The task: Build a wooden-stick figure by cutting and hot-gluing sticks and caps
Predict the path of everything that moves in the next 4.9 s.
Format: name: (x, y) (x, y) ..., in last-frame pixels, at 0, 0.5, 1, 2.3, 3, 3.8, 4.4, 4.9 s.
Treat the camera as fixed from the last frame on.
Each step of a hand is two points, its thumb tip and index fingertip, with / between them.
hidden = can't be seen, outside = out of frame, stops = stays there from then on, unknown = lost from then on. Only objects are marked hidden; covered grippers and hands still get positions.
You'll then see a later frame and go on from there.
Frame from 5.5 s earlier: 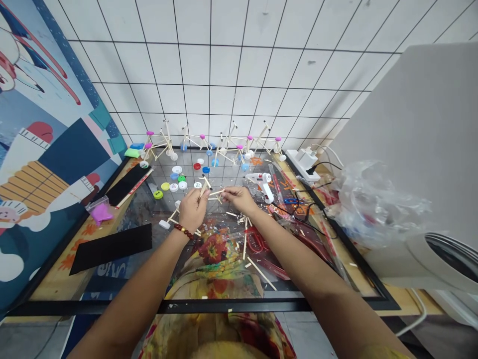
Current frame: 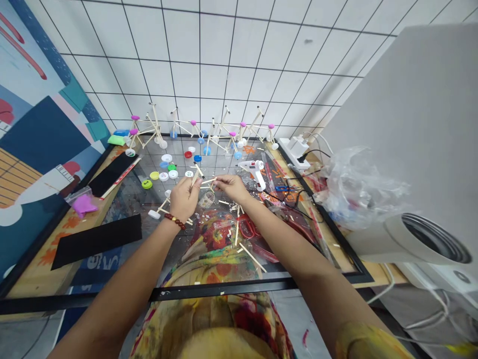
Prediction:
right hand: (212, 182)/(211, 184) (212, 183)/(211, 183) (212, 182)/(211, 183) (212, 183)/(211, 184) (212, 186)/(212, 184) (216, 193)/(217, 195) (213, 196)/(214, 198) (217, 185)/(216, 184)

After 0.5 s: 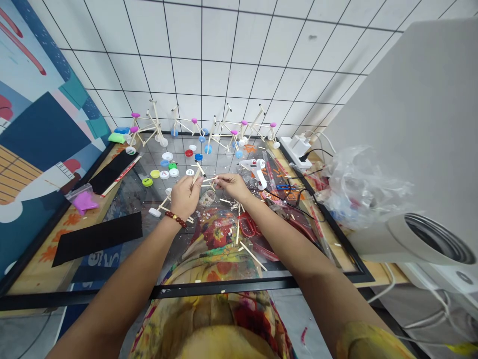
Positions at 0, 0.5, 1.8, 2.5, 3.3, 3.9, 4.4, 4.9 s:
right hand: (213, 181)/(212, 182) (213, 181)/(212, 181) (213, 182)/(212, 182) (213, 184)/(213, 183) (216, 191)/(218, 193) (214, 194)/(215, 196) (218, 183)/(217, 182) (217, 185)/(217, 185)

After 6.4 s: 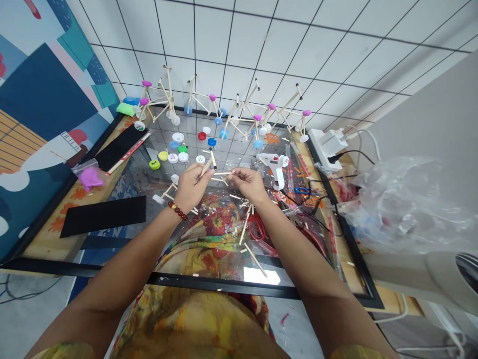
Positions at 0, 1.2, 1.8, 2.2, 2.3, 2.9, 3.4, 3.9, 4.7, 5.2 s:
left hand: (212, 171)/(207, 182) (212, 171)/(207, 181) (212, 170)/(210, 179) (211, 170)/(211, 178) (211, 170)/(211, 178) (211, 169)/(212, 177) (211, 170)/(212, 177) (212, 167)/(214, 174) (213, 167)/(212, 179) (212, 168)/(212, 171)
right hand: (227, 177)/(228, 177) (226, 185)/(225, 187) (226, 182)/(226, 174) (225, 184)/(226, 185) (225, 183)/(226, 185) (229, 176)/(227, 181) (230, 177)/(229, 182) (230, 175)/(229, 182) (229, 175)/(230, 183) (229, 176)/(227, 177)

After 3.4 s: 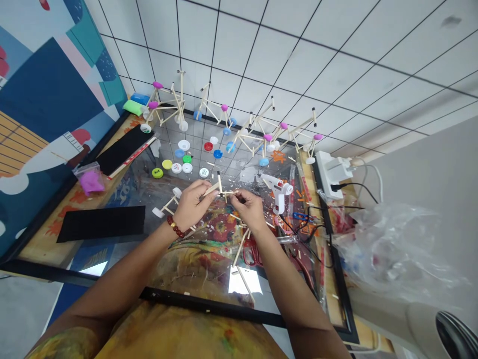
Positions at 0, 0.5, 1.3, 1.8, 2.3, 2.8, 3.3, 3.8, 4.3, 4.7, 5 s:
left hand: (215, 192)/(215, 197) (216, 189)/(217, 195) (217, 189)/(215, 199) (216, 190)/(216, 191) (216, 189)/(216, 194) (216, 191)/(216, 188) (214, 187)/(216, 191) (214, 187)/(216, 192) (215, 187)/(217, 192) (215, 187)/(217, 185) (216, 203)/(214, 175)
right hand: (232, 196)/(230, 200) (232, 195)/(231, 201) (232, 195)/(232, 201) (232, 195)/(229, 195) (231, 195)/(229, 201) (231, 196)/(228, 193) (232, 194)/(229, 198) (233, 193)/(229, 193) stops

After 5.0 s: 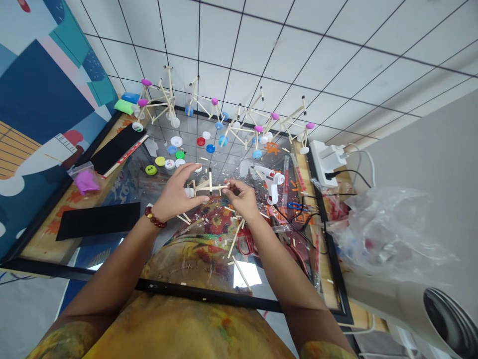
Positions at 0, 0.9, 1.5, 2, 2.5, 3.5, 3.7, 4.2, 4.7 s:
wooden-stick figure with black-tipped joints: (211, 185) (206, 176) stops
left hand: (207, 196)/(204, 168) (203, 177)/(204, 176) stops

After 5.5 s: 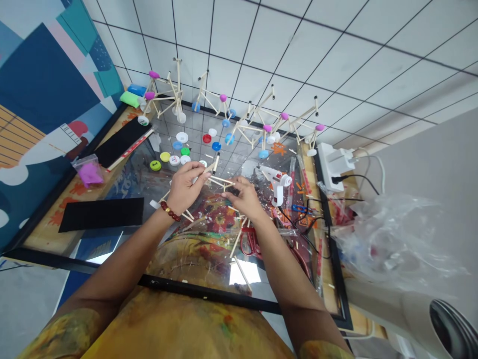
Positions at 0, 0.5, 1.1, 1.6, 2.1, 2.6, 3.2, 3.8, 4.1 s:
left hand: (208, 173)/(211, 172) (208, 173)/(212, 174) (208, 173)/(212, 173) (209, 174)/(209, 170) (211, 178)/(210, 168) (214, 179)/(214, 178) (218, 179)/(215, 178) stops
right hand: (223, 192)/(222, 185) (223, 190)/(222, 184) (222, 193)/(223, 180) (227, 193)/(227, 184) (230, 187)/(229, 186) stops

